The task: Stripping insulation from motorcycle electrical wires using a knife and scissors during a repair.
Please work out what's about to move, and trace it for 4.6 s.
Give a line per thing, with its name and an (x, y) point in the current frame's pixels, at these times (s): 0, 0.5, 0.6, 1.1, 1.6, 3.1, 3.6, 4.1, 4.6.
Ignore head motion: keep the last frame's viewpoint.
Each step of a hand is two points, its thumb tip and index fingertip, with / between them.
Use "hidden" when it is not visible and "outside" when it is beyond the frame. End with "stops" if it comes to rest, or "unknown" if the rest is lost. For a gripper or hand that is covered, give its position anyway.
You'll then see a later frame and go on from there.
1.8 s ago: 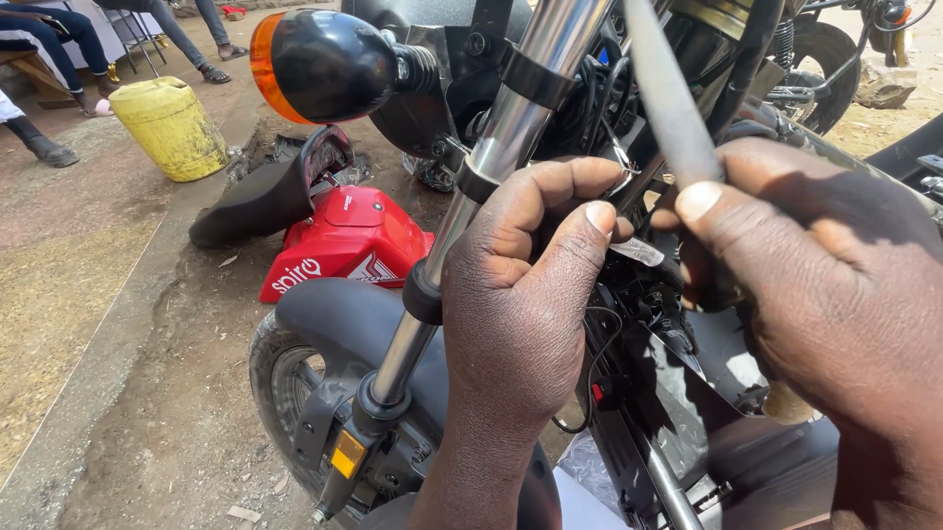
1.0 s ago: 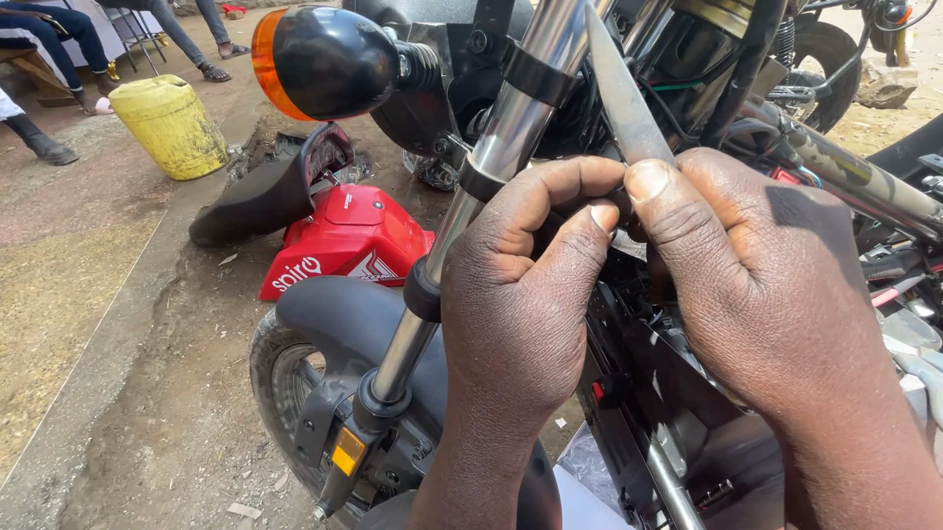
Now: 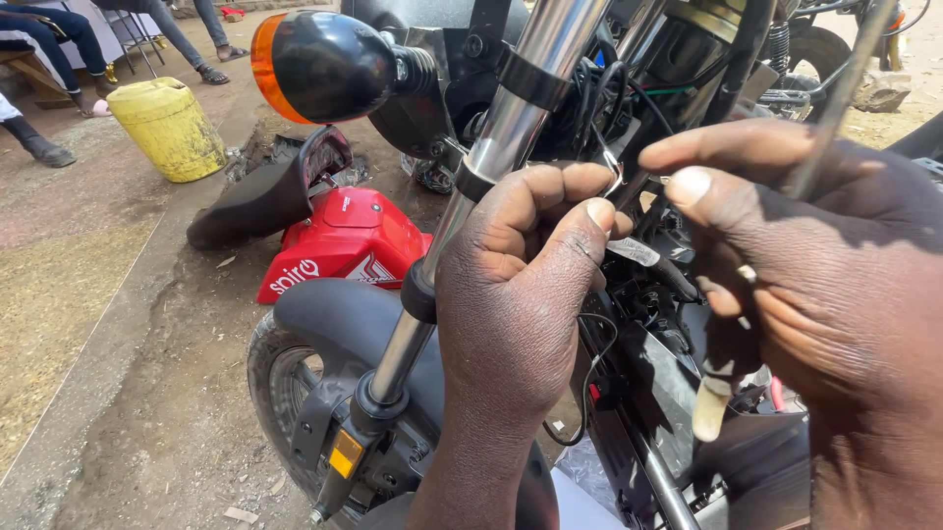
knife with rubber-wrapped handle: (774, 236) (706, 212) (701, 213) (702, 225) (710, 218) (880, 378) (831, 319) (826, 316) outside
short thin white wire: hidden hidden hidden hidden hidden hidden (564, 186) (552, 209) (584, 180)
long black cable with stripped ends: (611, 165) (612, 162) (611, 163) (597, 174) (593, 177) (586, 206) stops
left hand: (600, 207)/(608, 180) (613, 198)/(609, 197) (609, 200)/(606, 196) (588, 206)/(599, 196) (577, 224)/(591, 195) (533, 326)/(545, 351) (560, 220)/(567, 173) (555, 193)/(578, 174) (582, 211)/(590, 158)
right hand: (675, 176)/(660, 150) (625, 161)/(645, 189) (625, 162)/(667, 207) (634, 180)/(616, 186) (627, 184)/(633, 187) (762, 369)/(757, 379) (746, 318)/(734, 317) (777, 310)/(762, 271) outside

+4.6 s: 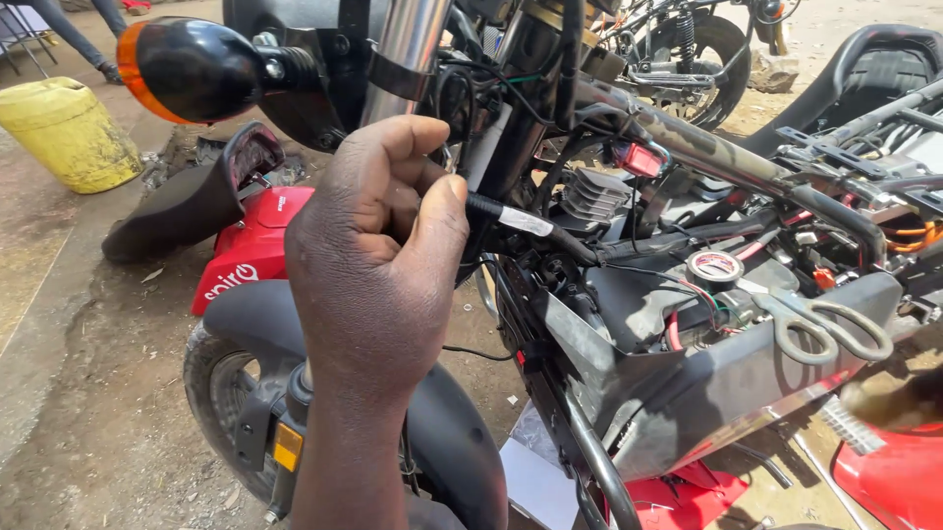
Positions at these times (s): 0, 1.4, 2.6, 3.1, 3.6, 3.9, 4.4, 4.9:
knife with rubber-wrapped handle: (906, 400) (902, 355) (690, 322) (690, 322) (690, 322) (690, 322) hidden hidden
grey-handled scissors: (803, 312) (803, 312) (803, 312) (737, 275) (793, 285) outside hidden (576, 275)
short thin white wire: (448, 162) (428, 248) (559, 250) (599, 256) (590, 254) (591, 244) (530, 218) (466, 190)
left hand: (451, 189)/(450, 142) (495, 184)/(511, 253) (539, 260)/(551, 266) (574, 268)/(588, 266) (581, 264)/(594, 251) (572, 247)/(592, 240) (504, 188)/(527, 223) (544, 214)/(511, 180)
right hand: (838, 277)/(814, 247) outside/(930, 359) (744, 289)/(717, 269) (728, 281)/(724, 262) (798, 303)/(794, 291) (924, 275)/(896, 203) (624, 332)/(616, 279) (638, 340)/(641, 255)

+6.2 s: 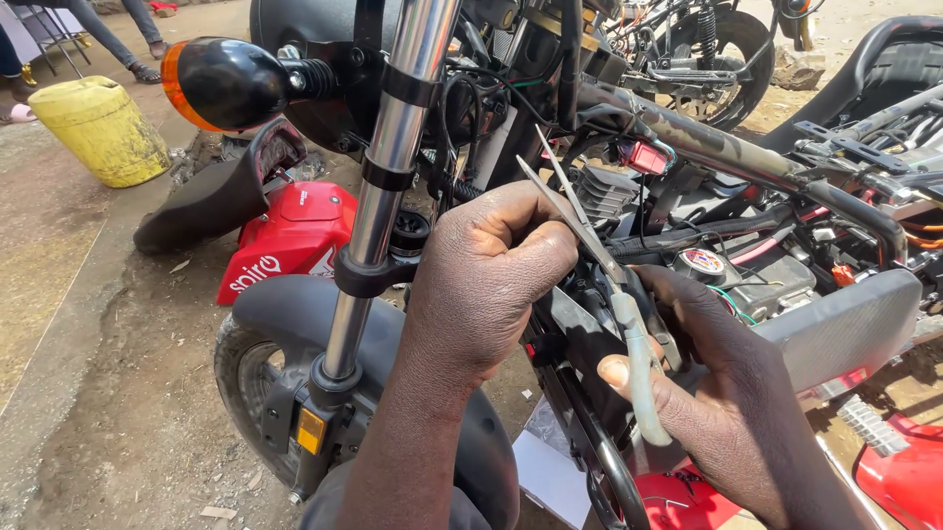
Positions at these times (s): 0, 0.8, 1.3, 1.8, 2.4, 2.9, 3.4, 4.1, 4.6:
grey-handled scissors: (619, 287) (705, 239) (633, 189) (645, 187) (668, 193) (608, 248) (617, 266) (601, 334) (609, 337)
short thin white wire: (569, 224) (584, 226) (576, 262) (583, 265) (578, 267) (541, 266) (535, 271) (454, 238) (455, 245)
left hand: (557, 241)/(570, 259) (565, 231)/(580, 230) (554, 269)/(584, 252) (573, 269)/(575, 264) (561, 261)/(573, 235) (563, 281)/(584, 225) (567, 313)/(567, 344) (474, 265)/(488, 261) (470, 264)/(474, 270)
right hand: (610, 365)/(620, 269) (647, 316)/(683, 249) (592, 264)/(613, 205) (595, 269)/(624, 202) (606, 275)/(656, 200) (585, 312)/(609, 242) (587, 335)/(610, 267) (623, 427)/(618, 340) (624, 417)/(619, 333)

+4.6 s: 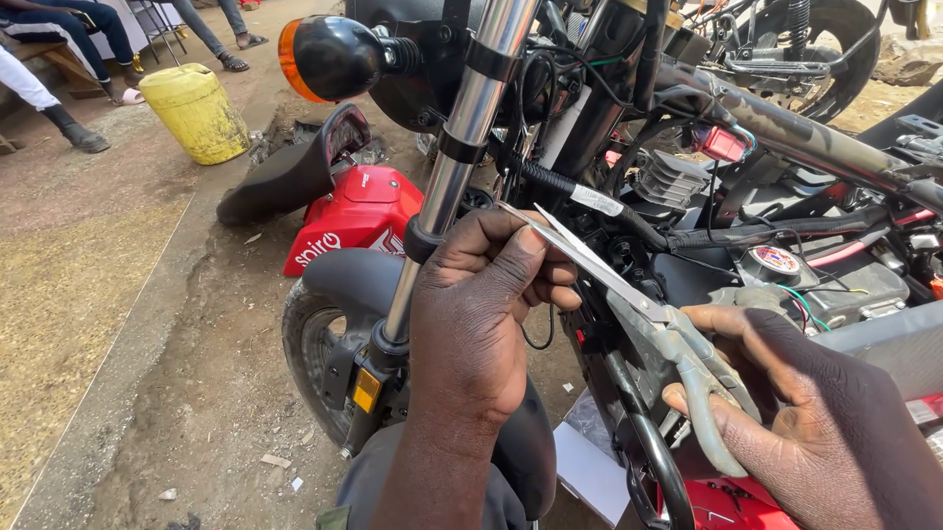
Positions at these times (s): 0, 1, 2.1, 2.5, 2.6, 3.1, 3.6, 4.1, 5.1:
grey-handled scissors: (666, 321) (674, 321) (664, 320) (676, 309) (710, 304) (653, 321) (653, 322) (652, 321) (690, 302)
short thin white wire: (522, 215) (524, 213) (524, 218) (537, 225) stops
left hand: (534, 234)/(538, 240) (539, 235)/(541, 233) (534, 234)/(531, 233) (536, 237)/(534, 241) (535, 237)/(539, 242) (543, 240)/(540, 243) (555, 248)/(556, 250) (561, 253)/(562, 247) (545, 246)/(541, 241)
right hand: (675, 402)/(677, 319) (697, 394)/(692, 315) (716, 392)/(689, 317) (679, 391)/(691, 322) (691, 382)/(701, 321) (662, 405)/(674, 328) (659, 405)/(670, 325) (653, 402)/(667, 321) (694, 389)/(741, 288)

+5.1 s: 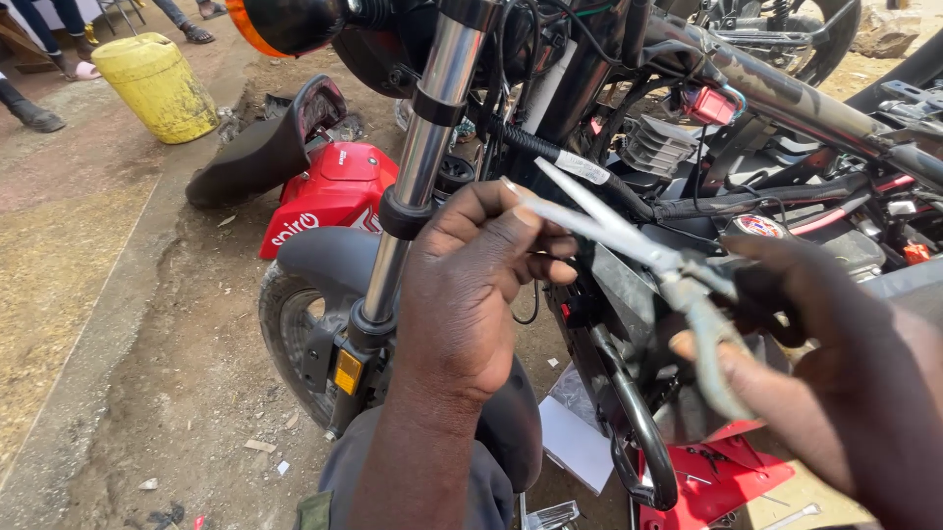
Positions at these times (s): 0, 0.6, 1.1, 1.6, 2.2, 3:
grey-handled scissors: (678, 272) (904, 293) (846, 303) (876, 273) stops
short thin white wire: (520, 194) (575, 210) (603, 215) (608, 230) (580, 216) (576, 222)
left hand: (530, 214)/(526, 210) (579, 234)/(569, 188) (603, 232)/(607, 208) (604, 235)/(597, 237) (570, 219)/(563, 218) (604, 220)/(609, 224)
right hand: (682, 360)/(730, 256) (929, 329)/(942, 310) (860, 309)/(846, 277) (615, 220)/(594, 228) (589, 209)/(597, 218) (656, 202)/(641, 207)

